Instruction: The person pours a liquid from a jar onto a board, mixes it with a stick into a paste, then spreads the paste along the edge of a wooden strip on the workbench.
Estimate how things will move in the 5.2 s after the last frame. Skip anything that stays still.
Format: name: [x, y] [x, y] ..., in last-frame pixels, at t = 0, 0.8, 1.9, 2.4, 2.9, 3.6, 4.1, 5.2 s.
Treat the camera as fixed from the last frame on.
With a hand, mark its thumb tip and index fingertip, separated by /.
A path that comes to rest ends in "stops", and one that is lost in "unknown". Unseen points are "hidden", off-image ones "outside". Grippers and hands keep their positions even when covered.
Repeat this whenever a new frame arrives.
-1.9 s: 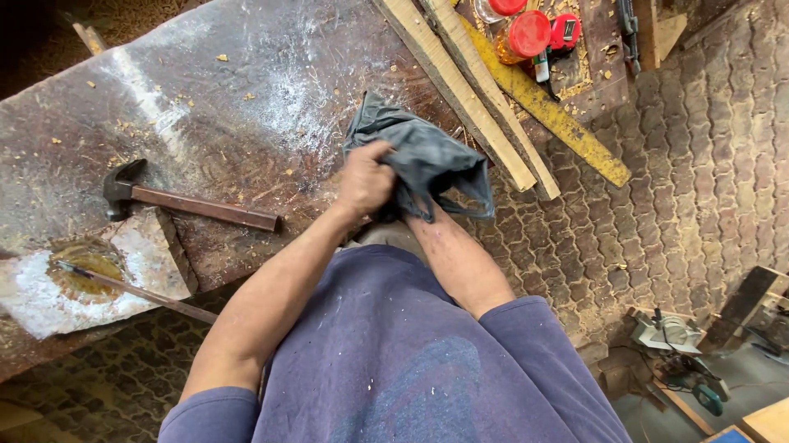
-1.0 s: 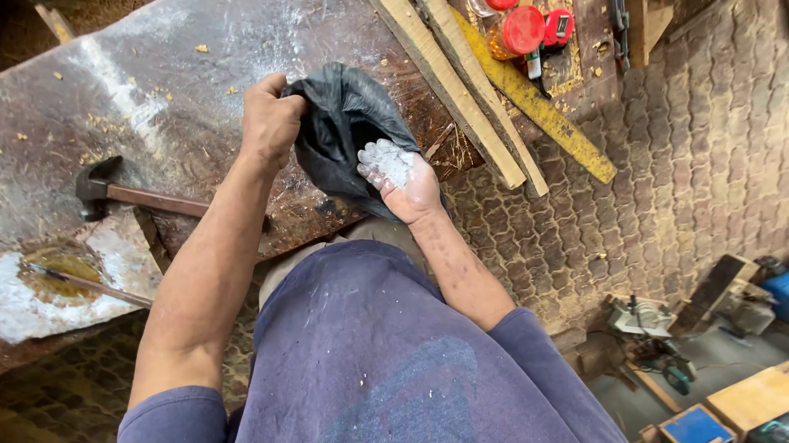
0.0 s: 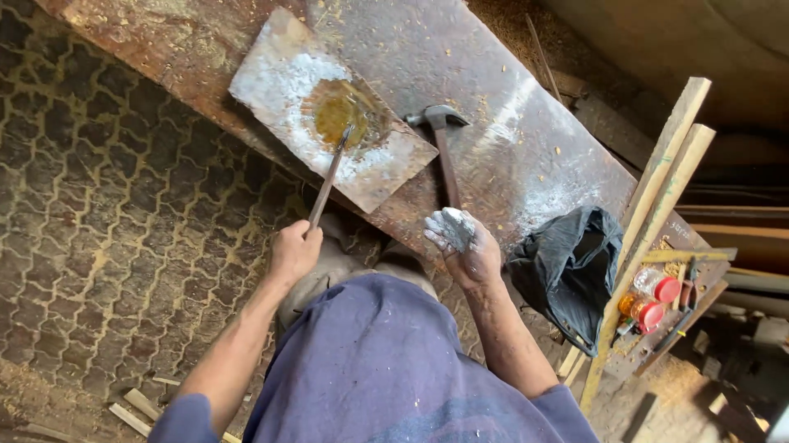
thin flat mixing stick: [329, 181] [304, 189] [292, 194] [328, 194] [318, 203] [340, 208] [331, 201] [295, 182]
powder-covered rectangular mixing board: [333, 113] [333, 113] [333, 113] [333, 113] [319, 136] stops
claw hammer with wooden handle: [446, 160] [446, 160] [457, 164] [475, 166] stops
left hand: [317, 227]/[313, 240] [298, 228]/[293, 242] [290, 232]/[284, 250] [325, 232]/[324, 255] [317, 243]/[317, 264] [330, 251]/[322, 273] [326, 243]/[322, 265] [289, 229]/[285, 254]
right hand: [468, 214]/[448, 210] [367, 114]/[357, 112] [459, 192]/[475, 179] [416, 176]/[433, 155] [411, 171]/[423, 157] stops

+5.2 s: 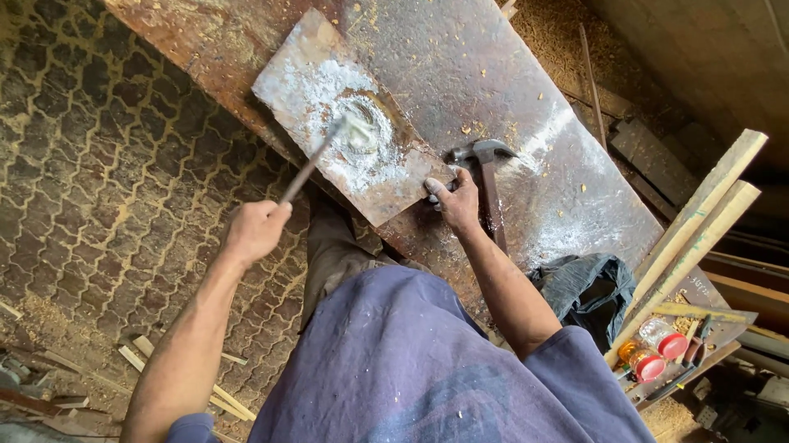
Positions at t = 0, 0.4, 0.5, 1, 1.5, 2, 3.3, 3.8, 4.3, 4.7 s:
thin flat mixing stick: [308, 167] [337, 199] [332, 202] [323, 174] [334, 186] [329, 170] [341, 207] [356, 199] [331, 191] [318, 171]
left hand: [288, 209]/[279, 233] [318, 235]/[314, 256] [308, 240]/[300, 262] [312, 210]/[305, 230] [318, 212]/[305, 234] [317, 208]/[303, 228] [335, 241]/[335, 257] [348, 232]/[342, 252] [326, 225]/[316, 248] [317, 207]/[309, 230]

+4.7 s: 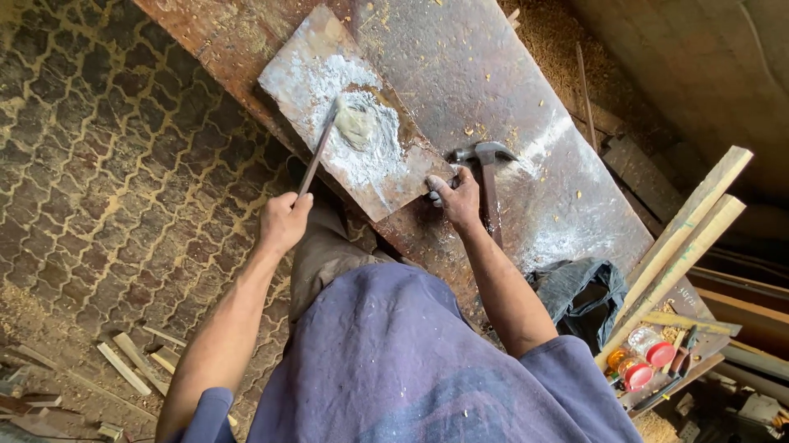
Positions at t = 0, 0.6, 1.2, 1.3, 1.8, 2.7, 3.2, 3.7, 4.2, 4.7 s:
thin flat mixing stick: [314, 161] [311, 172] [329, 195] [332, 188] [337, 191] [334, 188] [345, 198] [340, 207] [324, 172] [332, 177]
left hand: [311, 198]/[302, 221] [305, 215]/[295, 239] [319, 229]/[314, 252] [327, 222]/[323, 245] [327, 229]/[317, 252] [330, 226]/[317, 248] [331, 235]/[321, 257] [323, 235]/[310, 254] [318, 209]/[310, 229] [319, 206]/[308, 228]

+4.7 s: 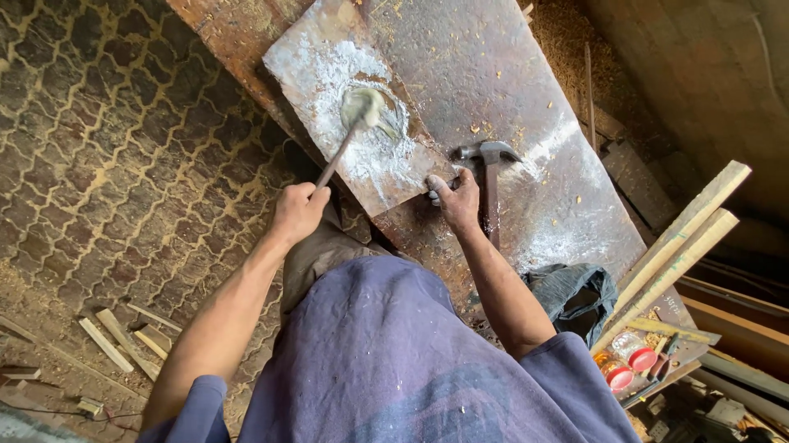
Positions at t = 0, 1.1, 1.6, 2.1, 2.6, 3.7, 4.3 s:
thin flat mixing stick: [337, 159] [336, 168] [324, 142] [299, 101] [300, 94] [306, 116] [257, 65]
powder-covered rectangular mixing board: [357, 107] [355, 112] [370, 105] [368, 80] [355, 87] [357, 92] [349, 43]
left hand: [322, 188]/[308, 210] [320, 195]/[309, 205] [303, 167]/[294, 179] [267, 122]/[260, 132] [268, 109]/[262, 120] [276, 136]/[256, 155] [217, 89]/[196, 106]
right hand: [429, 178]/[451, 172] [420, 175]/[449, 170] [412, 171]/[426, 177] [378, 159]/[409, 171] [379, 171]/[373, 177] [374, 185]/[397, 186] [331, 156]/[342, 168]

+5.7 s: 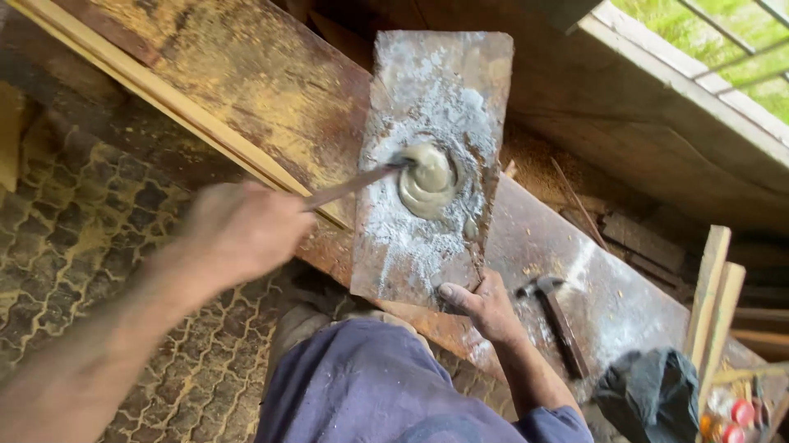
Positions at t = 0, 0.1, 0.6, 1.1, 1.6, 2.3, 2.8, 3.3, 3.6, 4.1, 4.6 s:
thin flat mixing stick: [339, 190] [366, 206] [291, 195] [224, 194] [240, 242] [178, 199] [236, 235] [172, 198] [169, 199] [291, 278] [307, 274]
powder-covered rectangular mixing board: [432, 170] [437, 164] [408, 145] [372, 138] [360, 140] [376, 149] [457, 140] [468, 179] [448, 197] [447, 205] [444, 206]
left hand: [305, 223]/[287, 231] [318, 231]/[295, 247] [245, 232]/[228, 244] [167, 223]/[165, 228] [218, 268]/[224, 299] [176, 214]/[189, 233] [231, 258]/[242, 273] [178, 224]/[190, 243] [172, 219]/[182, 238] [293, 307]/[297, 329] [318, 296]/[313, 314]
right hand: [446, 288]/[445, 287] [444, 282]/[443, 280] [421, 262]/[423, 269] [394, 243]/[401, 252] [386, 237]/[389, 243] [400, 239]/[402, 247] [466, 241]/[475, 262] [470, 260]/[467, 270] [454, 264]/[451, 270] [451, 267]/[450, 268] [462, 277]/[481, 262]

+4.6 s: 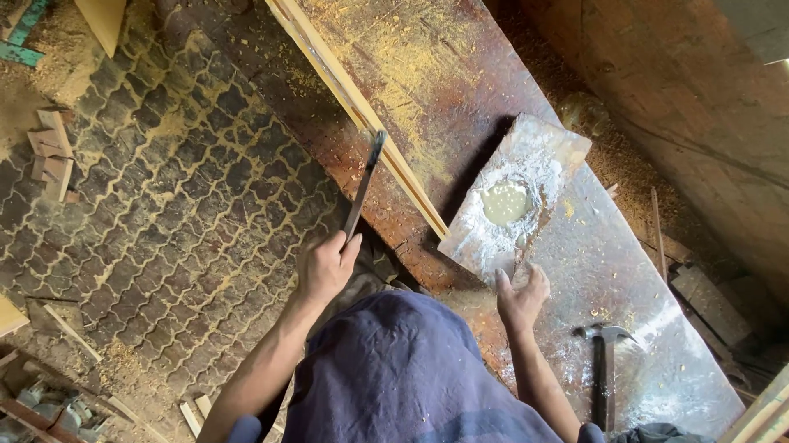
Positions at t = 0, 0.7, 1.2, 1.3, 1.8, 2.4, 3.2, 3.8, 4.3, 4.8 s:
thin flat mixing stick: [355, 212] [228, 45] [318, 190] [329, 209] [394, 281] [474, 209] [483, 247] [496, 257] [463, 274] [396, 215]
powder-covered rectangular mixing board: [513, 201] [513, 201] [513, 201] [513, 201] [513, 201] [523, 200] [521, 202] [528, 202] [526, 203] [534, 198]
left hand: [358, 236]/[348, 251] [222, 94]/[220, 118] [299, 221]/[285, 240] [314, 239]/[299, 256] [366, 296]/[345, 304] [457, 233]/[442, 243] [461, 262]/[447, 276] [473, 276]/[460, 282] [445, 288]/[430, 300] [378, 245]/[362, 260]
right hand: [498, 273]/[523, 267] [417, 215]/[434, 194] [409, 214]/[420, 194] [413, 218]/[422, 199] [470, 264]/[478, 248] [529, 272]/[543, 270] [520, 274]/[526, 269] [519, 274]/[522, 272] [516, 273]/[520, 272] [518, 267]/[519, 266]

